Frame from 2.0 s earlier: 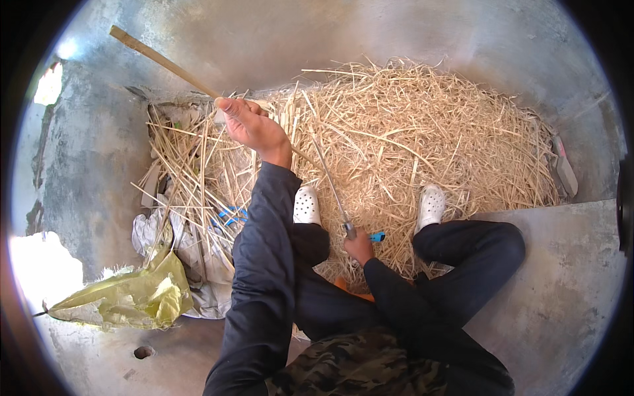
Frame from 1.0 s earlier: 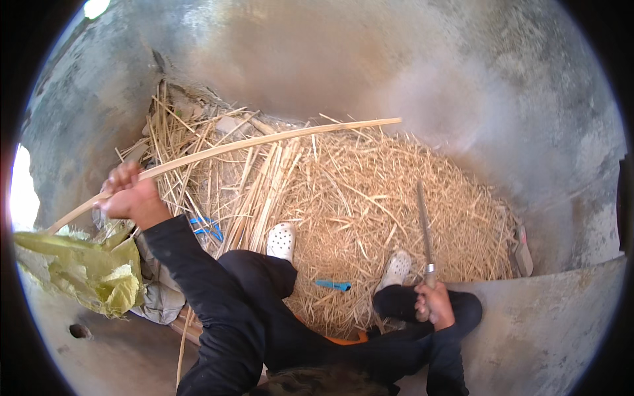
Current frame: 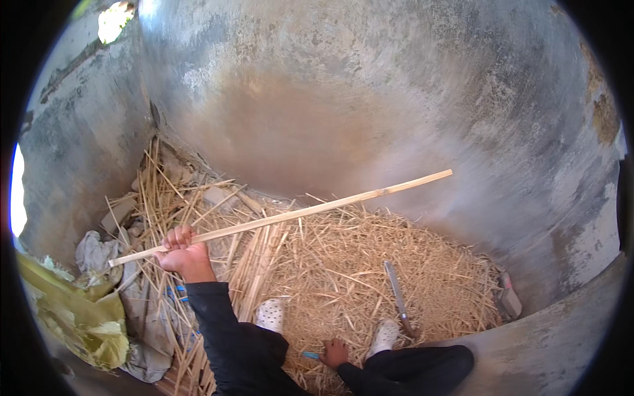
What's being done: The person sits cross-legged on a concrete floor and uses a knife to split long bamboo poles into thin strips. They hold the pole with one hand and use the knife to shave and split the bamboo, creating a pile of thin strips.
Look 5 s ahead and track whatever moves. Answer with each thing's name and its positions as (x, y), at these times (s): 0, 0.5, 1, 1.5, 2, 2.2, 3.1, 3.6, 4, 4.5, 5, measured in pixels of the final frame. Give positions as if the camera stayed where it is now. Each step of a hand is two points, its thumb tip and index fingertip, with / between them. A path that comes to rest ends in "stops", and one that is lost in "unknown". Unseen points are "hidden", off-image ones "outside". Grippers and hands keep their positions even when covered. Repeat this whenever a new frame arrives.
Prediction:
long bamboo strip: (281, 218) (283, 221) (289, 206) (322, 160) (415, 156) (409, 170) (393, 180) (392, 167) (403, 204) (413, 235) (413, 260)
blue utility knife: (312, 355) (311, 360) (352, 327) (422, 275) (380, 235) (374, 232) (428, 254) (426, 242) (408, 253) (360, 287) (393, 266)
left hand: (153, 253)/(167, 245) (151, 252)/(168, 245) (117, 226)/(147, 223) (122, 116)/(185, 118) (397, 35)/(417, 90) (417, 54)/(420, 95) (353, 237)/(363, 241) (346, 246)/(356, 257) (359, 285)/(362, 287) (379, 316)/(373, 313) (376, 340)/(372, 336)
right hand: (321, 356)/(326, 344) (324, 366)/(326, 359) (374, 333)/(364, 329) (446, 265)/(441, 264) (388, 250)/(390, 254) (380, 243)/(380, 251) (432, 248)/(426, 251) (430, 251)/(430, 238) (420, 261)/(418, 252) (392, 303)/(405, 291) (411, 279)/(426, 282)

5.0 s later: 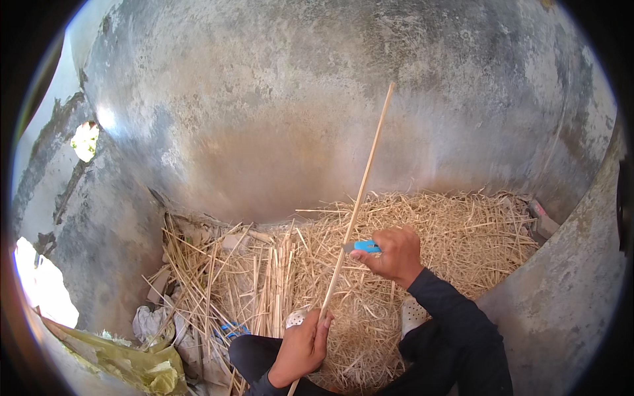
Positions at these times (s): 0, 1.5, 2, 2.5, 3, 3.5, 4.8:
long bamboo strip: (348, 238) (384, 293) (354, 241) (350, 238) (343, 236) (345, 269) (332, 255)
blue utility knife: (368, 247) (446, 200) (401, 178) (368, 242) (358, 242) (373, 218) (353, 265)
left hand: (328, 323)/(330, 320) outside (305, 333)/(315, 340) (332, 321)/(340, 309) (324, 335)/(331, 327) (325, 362)/(333, 357) (316, 349)/(327, 357)
right hand: (352, 256)/(382, 253) (437, 193)/(436, 204) (393, 161)/(385, 173) (348, 262)/(376, 256) (343, 254)/(372, 247) (358, 236)/(388, 228) (339, 270)/(372, 263)

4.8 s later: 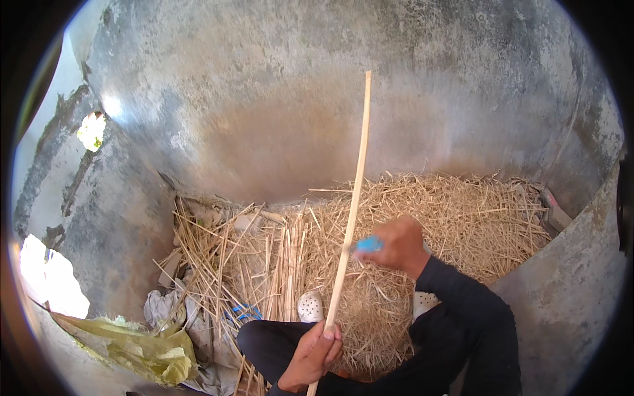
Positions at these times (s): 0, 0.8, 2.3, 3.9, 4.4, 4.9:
long bamboo strip: (350, 234) (363, 239) (366, 243) (369, 240) (406, 298) (350, 234)
blue utility knife: (369, 245) (393, 195) (397, 199) (405, 194) (471, 171) (373, 254)
left hand: (331, 331)/(341, 340) (342, 360)/(346, 367) (340, 363)/(340, 370) (325, 361)/(331, 366) outside (323, 335)/(330, 342)
right hand: (356, 249)/(389, 243) (377, 202)/(402, 199) (384, 200)/(410, 198) (386, 199)/(415, 196) (462, 161)/(469, 179) (359, 260)/(387, 252)

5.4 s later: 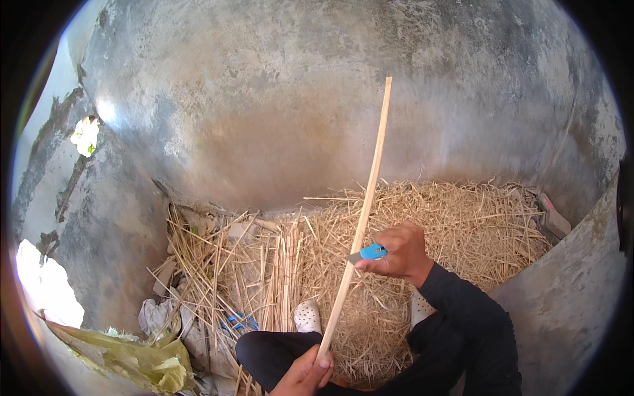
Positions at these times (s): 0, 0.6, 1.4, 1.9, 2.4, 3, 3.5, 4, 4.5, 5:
long bamboo strip: (361, 230) (373, 265) (338, 250) (353, 251) (358, 257) (382, 304) (352, 269) (364, 258) (368, 255) (387, 299)
blue utility knife: (373, 252) (411, 198) (408, 216) (364, 264) (388, 217) (475, 190) (380, 247) (388, 231) (397, 208) (450, 181)
left hand: (330, 357)/(336, 363) (329, 392)/(333, 394) (313, 358)/(324, 350) (327, 355)/(332, 339) (328, 372)/(330, 358) outside/(319, 394) (335, 346)/(328, 322) (331, 368)/(329, 345) (324, 384)/(324, 362) outside/(311, 388)
right hand: (357, 261)/(392, 249) (394, 202)/(419, 202) (396, 218)/(408, 220) (355, 258)/(385, 249) (376, 222)/(404, 218) (462, 179)/(469, 199) (358, 269)/(392, 257) (376, 239)/(406, 236) (383, 220)/(413, 215) (434, 178)/(451, 190)

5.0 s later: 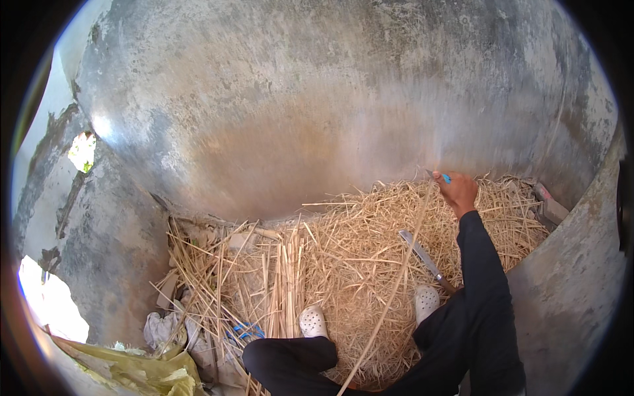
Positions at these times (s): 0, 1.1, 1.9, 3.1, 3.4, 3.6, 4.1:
long bamboo strip: (391, 297) (350, 234) (364, 238) (378, 212) (369, 229) (361, 230) (351, 242)
blue utility knife: (445, 177) (359, 274) (391, 213) (408, 205) (398, 198) (379, 239) (379, 222)
left hand: outside/(322, 390) (335, 338)/(335, 319) (342, 358)/(339, 338) (332, 338)/(348, 326) (352, 268)/(368, 262) (352, 259)/(365, 253) (343, 301)/(351, 288)
right hand: (429, 175)/(447, 186) (348, 284)/(379, 262) (371, 230)/(401, 223) (383, 200)/(376, 213) (378, 205)/(385, 217) (366, 247)/(396, 237) (362, 236)/(392, 229)

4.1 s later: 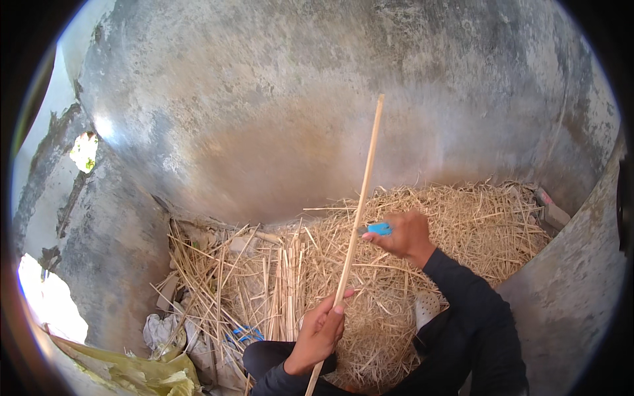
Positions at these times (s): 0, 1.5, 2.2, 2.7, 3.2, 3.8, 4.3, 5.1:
long bamboo strip: (351, 249) (335, 259) (358, 262) (398, 283) (347, 259) (356, 262) (356, 264) (372, 281)
blue utility knife: (379, 229) (348, 290) (380, 225) (433, 181) (358, 285) (377, 250) (370, 248) (403, 199)
left hand: (343, 309)/(351, 295) (327, 338)/(334, 321) (347, 346)/(353, 354) (368, 377)/(375, 366) (336, 344)/(339, 363) (345, 350)/(354, 352) (348, 363)/(350, 349) (345, 393)/(347, 380)
right hand: (362, 243)/(393, 236) (338, 302)/(369, 280) (361, 244)/(389, 239) (418, 179)/(433, 194) (350, 288)/(378, 272) (362, 258)/(392, 255) (360, 258)/(387, 247) (389, 203)/(412, 201)

